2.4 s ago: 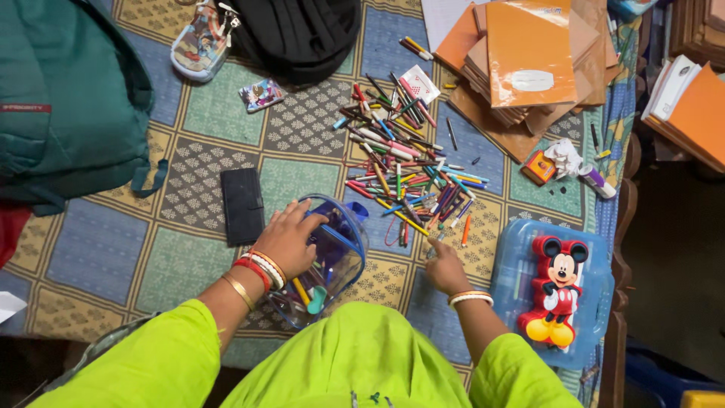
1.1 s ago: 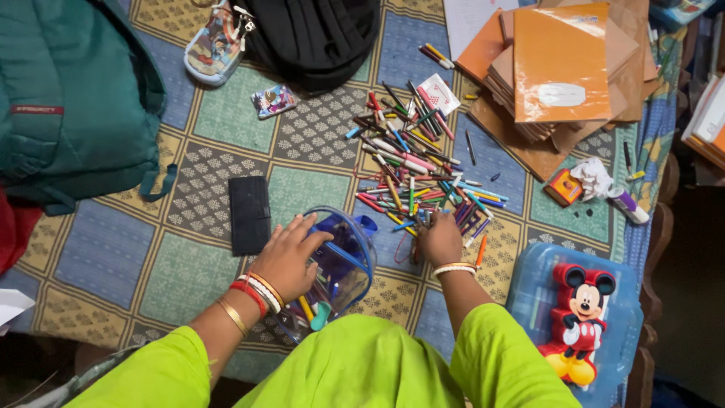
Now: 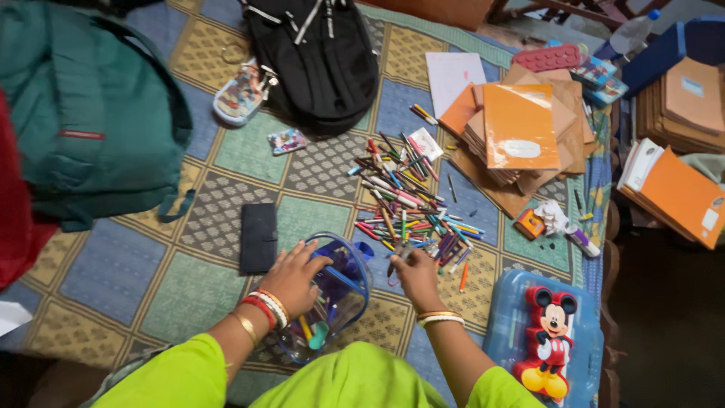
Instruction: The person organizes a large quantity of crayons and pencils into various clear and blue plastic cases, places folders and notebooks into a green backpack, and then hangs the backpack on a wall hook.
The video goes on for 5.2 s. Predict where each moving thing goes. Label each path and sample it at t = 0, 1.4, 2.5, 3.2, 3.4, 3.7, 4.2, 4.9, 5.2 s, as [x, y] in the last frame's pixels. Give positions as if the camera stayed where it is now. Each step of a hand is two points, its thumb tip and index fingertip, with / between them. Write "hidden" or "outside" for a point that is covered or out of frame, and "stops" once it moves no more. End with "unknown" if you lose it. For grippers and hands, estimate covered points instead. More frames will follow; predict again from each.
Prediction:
clear pencil pouch with blue trim: [325, 297] [327, 282] [319, 263] stops
left hand: [314, 289]/[328, 259] [257, 301]/[269, 260] [324, 374]/[342, 324] outside/[261, 375] [200, 402]/[180, 349] [33, 309]/outside outside outside outside
right hand: [393, 258]/[396, 261] [428, 282]/[432, 272] outside [535, 344]/[552, 316] [478, 304]/[492, 273] [381, 256]/[393, 221] [308, 229]/[325, 191] [249, 222]/[265, 179] [250, 184]/[272, 150]

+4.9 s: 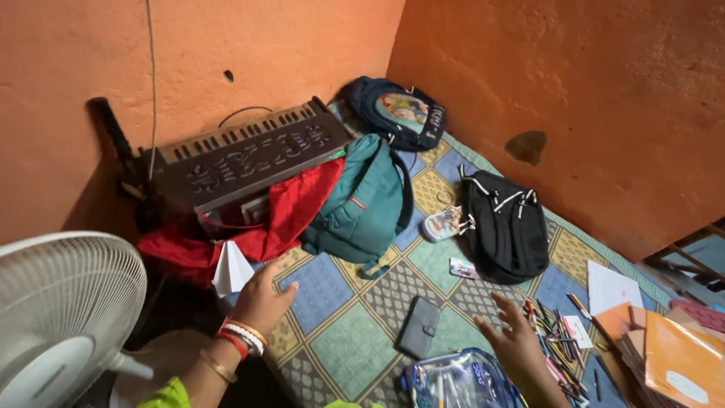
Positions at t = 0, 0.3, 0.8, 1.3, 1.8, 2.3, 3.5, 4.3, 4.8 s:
green New York City backpack: [362, 204] [362, 204] [366, 205] [369, 209] [374, 203] [394, 196] [417, 268] [422, 310] [419, 314]
left hand: [297, 284]/[290, 258] [316, 216]/[311, 201] [348, 177]/[344, 174] [362, 168]/[351, 172] [382, 173]/[370, 176] [426, 211]/[413, 213] [379, 300]/[378, 296] [370, 304]/[395, 278] [365, 294]/[385, 271]
right hand: [477, 320]/[491, 297] [470, 294]/[489, 279] [445, 295]/[464, 285] [446, 320]/[470, 314] [456, 351]/[476, 348] [450, 270]/[455, 275] [458, 313]/[456, 313] outside [440, 355]/[442, 357]

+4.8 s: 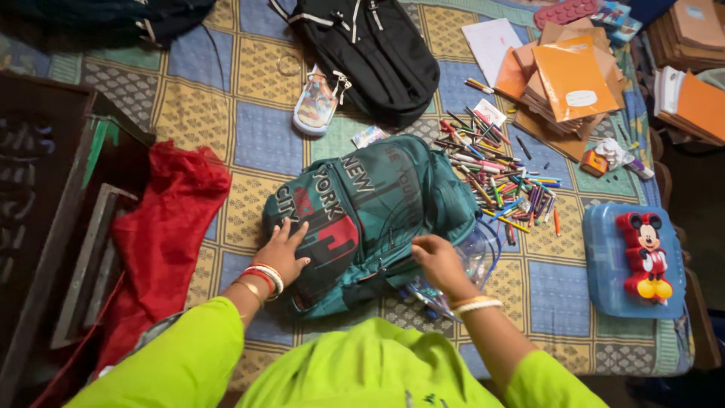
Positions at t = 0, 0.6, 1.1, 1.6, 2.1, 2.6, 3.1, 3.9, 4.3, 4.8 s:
green New York City backpack: [368, 224] [368, 223] [368, 218] [367, 216] [369, 209] [364, 207] [359, 205] [349, 211] [340, 221] [325, 233]
left hand: [309, 262]/[307, 221] [308, 289]/[297, 256] [350, 286]/[342, 264] [356, 291]/[349, 271] [365, 259]/[359, 255] [355, 242]/[350, 234] [350, 233]/[347, 228] [327, 230]/[325, 228] [297, 246]/[295, 242] [350, 221]/[340, 220]
right hand: [416, 248]/[417, 245] [406, 243]/[433, 247] [403, 241]/[408, 250] [394, 246]/[392, 252] [392, 227]/[395, 226] [366, 240]/[370, 229] [360, 244]/[373, 231] [402, 183]/[409, 182] [412, 169]/[417, 173] [350, 218]/[353, 213]

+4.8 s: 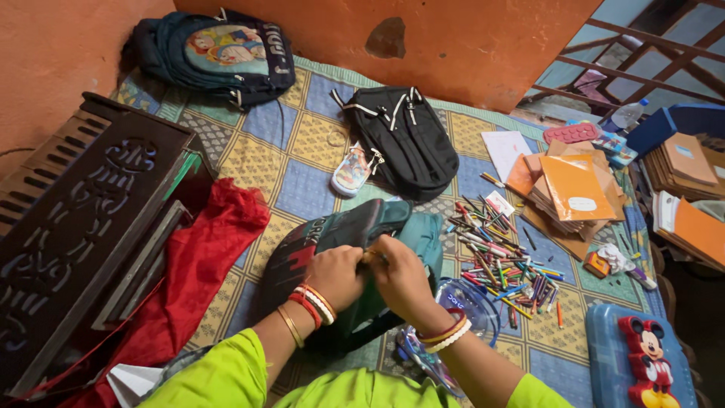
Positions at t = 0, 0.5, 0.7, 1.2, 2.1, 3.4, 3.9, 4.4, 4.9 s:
green New York City backpack: [346, 270] [347, 279] [346, 281] [344, 289] [345, 303] [357, 308] [346, 287] [465, 278] outside
left hand: [367, 265]/[359, 263] [370, 291]/[356, 289] [366, 307]/[354, 302] [379, 255]/[352, 263] [403, 303]/[388, 306] [332, 297]/[325, 285] [329, 293]/[320, 264] [387, 286]/[366, 221] outside/[639, 280]
right hand: [369, 259]/[373, 255] [403, 229]/[412, 232] [415, 219]/[424, 220] [397, 216]/[403, 224] [379, 236]/[386, 234] [444, 344]/[465, 333] [436, 245]/[438, 244] [572, 191]/[591, 185] outside

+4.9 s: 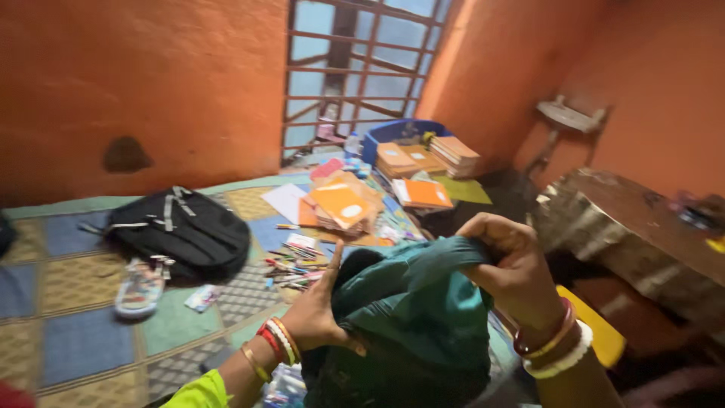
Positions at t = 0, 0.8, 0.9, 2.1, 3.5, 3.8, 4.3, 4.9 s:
green New York City backpack: [399, 329] outside outside [617, 226] [531, 77] [518, 47] [499, 5] outside
left hand: [364, 351]/[335, 237] outside/[617, 403] outside/[619, 395] [612, 195]/[602, 180] [551, 43]/[545, 42] [546, 10]/[540, 6] outside outside
right hand: [460, 265]/[459, 245] outside outside [682, 164]/[673, 168] [568, 47]/[568, 42] [567, 10]/[561, 12] outside outside

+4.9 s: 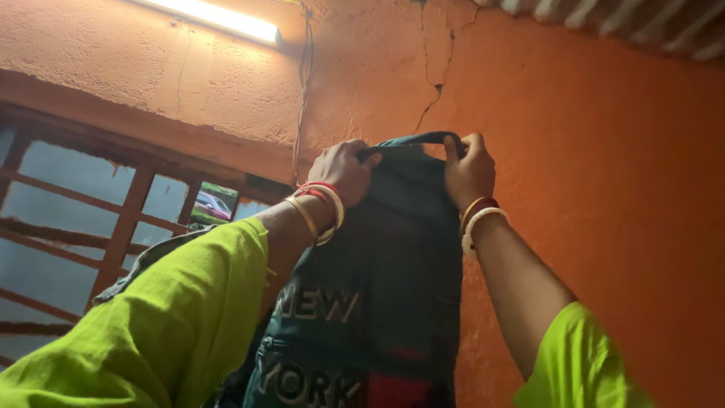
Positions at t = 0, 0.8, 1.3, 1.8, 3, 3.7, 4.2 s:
green New York City backpack: [368, 289] [369, 269] [375, 285] [359, 310] outside hidden hidden
left hand: [378, 155]/[368, 152] [370, 156]/[353, 148] [375, 189]/[357, 170] [355, 261]/[341, 218] outside unknown
right hand: [446, 136]/[460, 145] [427, 146]/[440, 147] [418, 177]/[430, 159] [442, 236]/[423, 227] outside unknown

